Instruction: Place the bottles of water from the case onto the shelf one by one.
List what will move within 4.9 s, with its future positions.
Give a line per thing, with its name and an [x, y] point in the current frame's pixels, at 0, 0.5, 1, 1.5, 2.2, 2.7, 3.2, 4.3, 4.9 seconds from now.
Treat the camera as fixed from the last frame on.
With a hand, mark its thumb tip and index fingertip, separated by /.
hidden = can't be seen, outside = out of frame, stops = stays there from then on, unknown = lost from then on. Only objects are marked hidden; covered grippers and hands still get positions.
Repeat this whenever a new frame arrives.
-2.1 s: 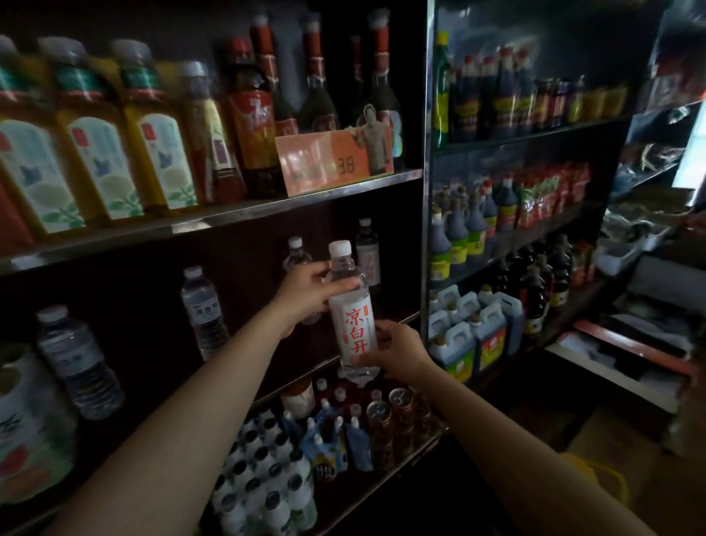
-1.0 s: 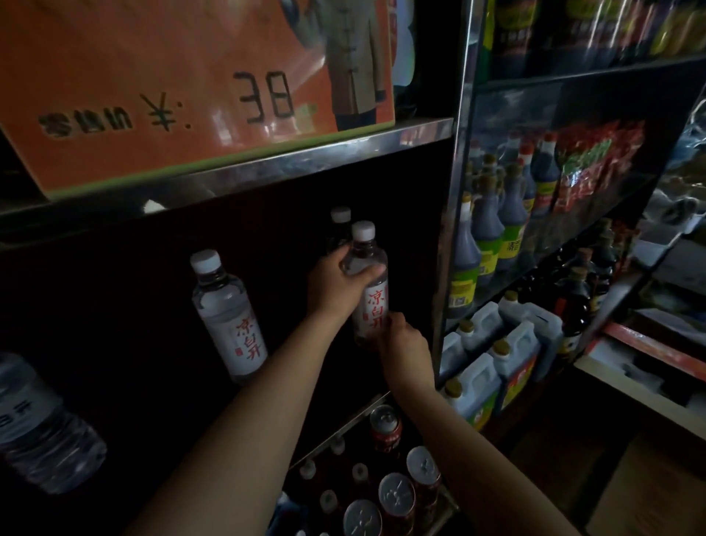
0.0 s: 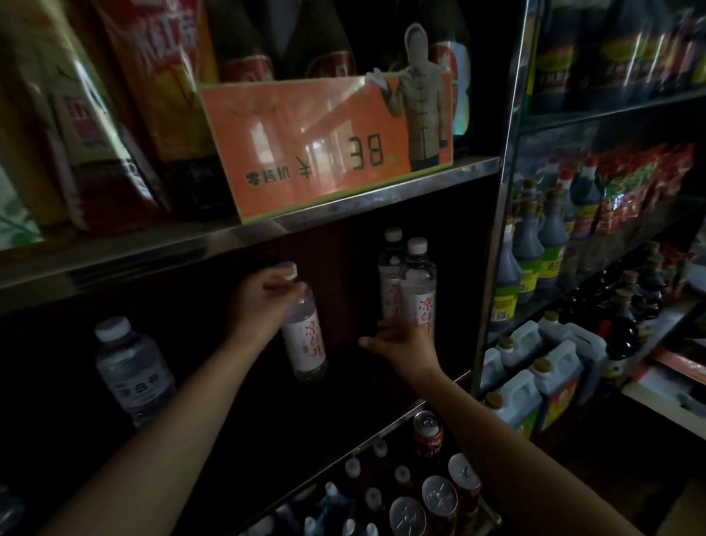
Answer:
clear water bottle with white and red label: [301, 326] [300, 324] [346, 338] [433, 337] [454, 316] [460, 323] [469, 370] hidden hidden
left hand: [303, 288]/[297, 276] [302, 293]/[288, 282] [343, 304]/[335, 294] [430, 302]/[417, 285] [451, 284]/[433, 275] [362, 353]/[362, 362] outside unknown
right hand: [360, 342]/[376, 325] [302, 369]/[316, 336] [341, 384]/[358, 349] [418, 379]/[437, 350] [440, 357]/[465, 346] [440, 359]/[462, 353] [151, 528]/[183, 463] unknown

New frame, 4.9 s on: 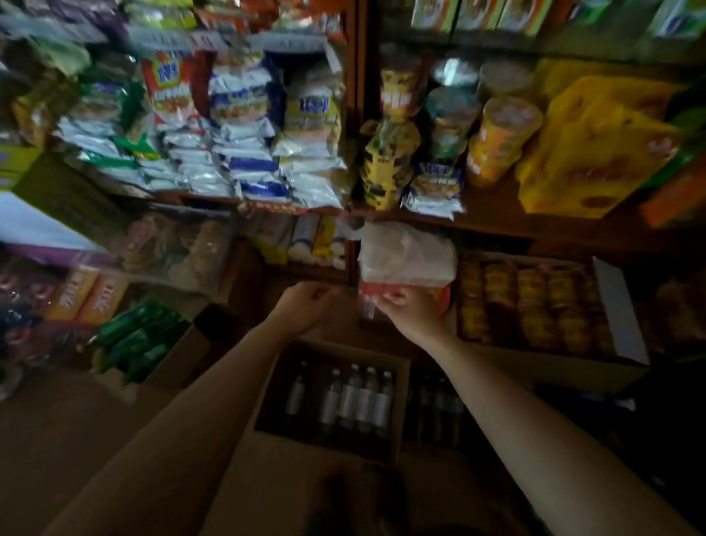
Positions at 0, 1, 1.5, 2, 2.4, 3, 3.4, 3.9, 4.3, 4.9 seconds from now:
clear water bottle with white and red label: [331, 401] [331, 401] [331, 401] [327, 404] [331, 385] [384, 271] [645, 213] hidden hidden hidden
right hand: [366, 293]/[377, 298] [350, 393]/[356, 395] [350, 398]/[356, 398] [347, 404]/[354, 402] [334, 402]/[347, 383] [361, 315]/[375, 285] [575, 278]/[598, 225] unknown

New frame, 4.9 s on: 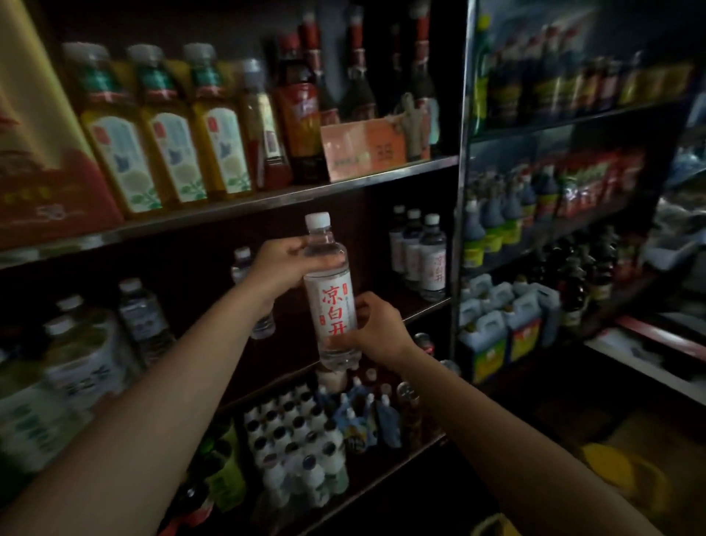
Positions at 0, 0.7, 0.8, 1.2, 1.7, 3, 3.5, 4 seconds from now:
clear water bottle with white and red label: [330, 294] [385, 279] [387, 272] [385, 252] [382, 244] hidden hidden hidden
left hand: [343, 262]/[336, 248] [395, 267]/[386, 257] [397, 263]/[386, 252] [394, 249]/[382, 239] [392, 238]/[377, 229] outside unknown
right hand: [324, 343]/[347, 310] [378, 311]/[392, 293] [379, 304]/[391, 288] [382, 279]/[397, 263] [389, 270]/[396, 255] outside unknown

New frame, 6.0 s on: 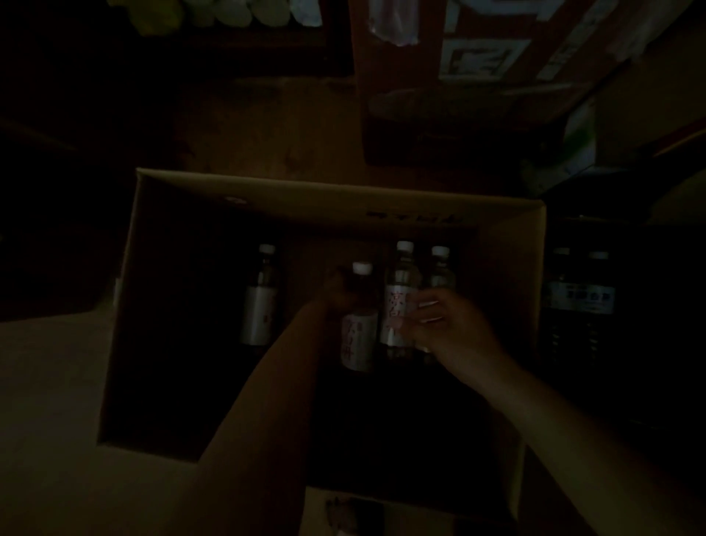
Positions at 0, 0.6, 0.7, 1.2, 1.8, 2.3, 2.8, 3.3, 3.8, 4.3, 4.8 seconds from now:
clear water bottle with white and red label: [359, 320] [320, 302] [304, 247] hidden hidden hidden hidden hidden hidden hidden hidden
left hand: [367, 297]/[358, 274] [331, 253]/[309, 239] [297, 123]/[284, 134] unknown
right hand: [389, 321]/[405, 303] [338, 375]/[384, 278] [269, 446]/[368, 241] unknown

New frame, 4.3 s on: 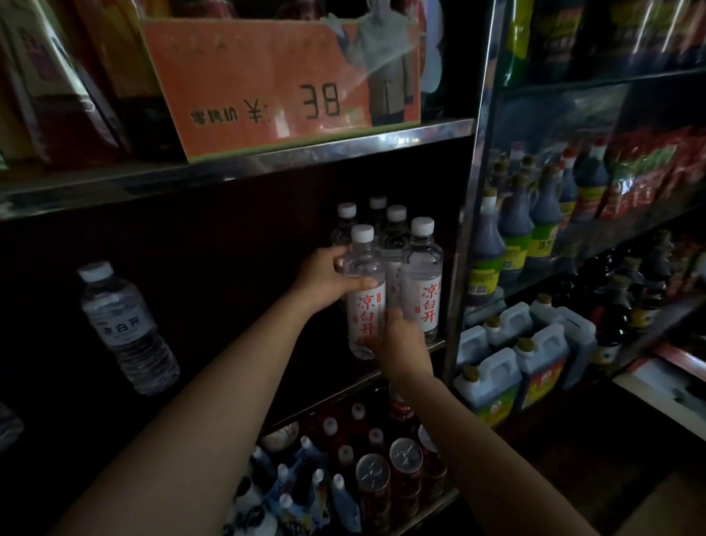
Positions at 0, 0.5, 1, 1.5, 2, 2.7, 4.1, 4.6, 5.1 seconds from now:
clear water bottle with white and red label: [365, 294] [368, 277] stops
left hand: [375, 284]/[365, 255] [384, 267]/[366, 239] [330, 282]/[305, 264] [116, 422]/[110, 400] unknown
right hand: [361, 339]/[382, 321] [378, 315]/[391, 295] [366, 323]/[372, 313] [200, 395]/[227, 358] unknown

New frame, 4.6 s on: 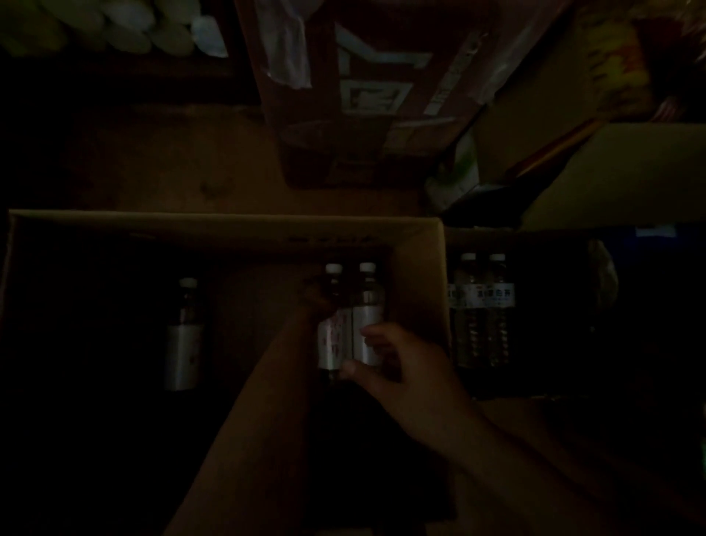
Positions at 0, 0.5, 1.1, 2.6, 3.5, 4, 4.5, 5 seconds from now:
clear water bottle with white and red label: [333, 334] [331, 344] [302, 312] hidden hidden hidden hidden hidden
right hand: [343, 361]/[351, 325] [342, 327]/[358, 306] [335, 331]/[415, 197] unknown

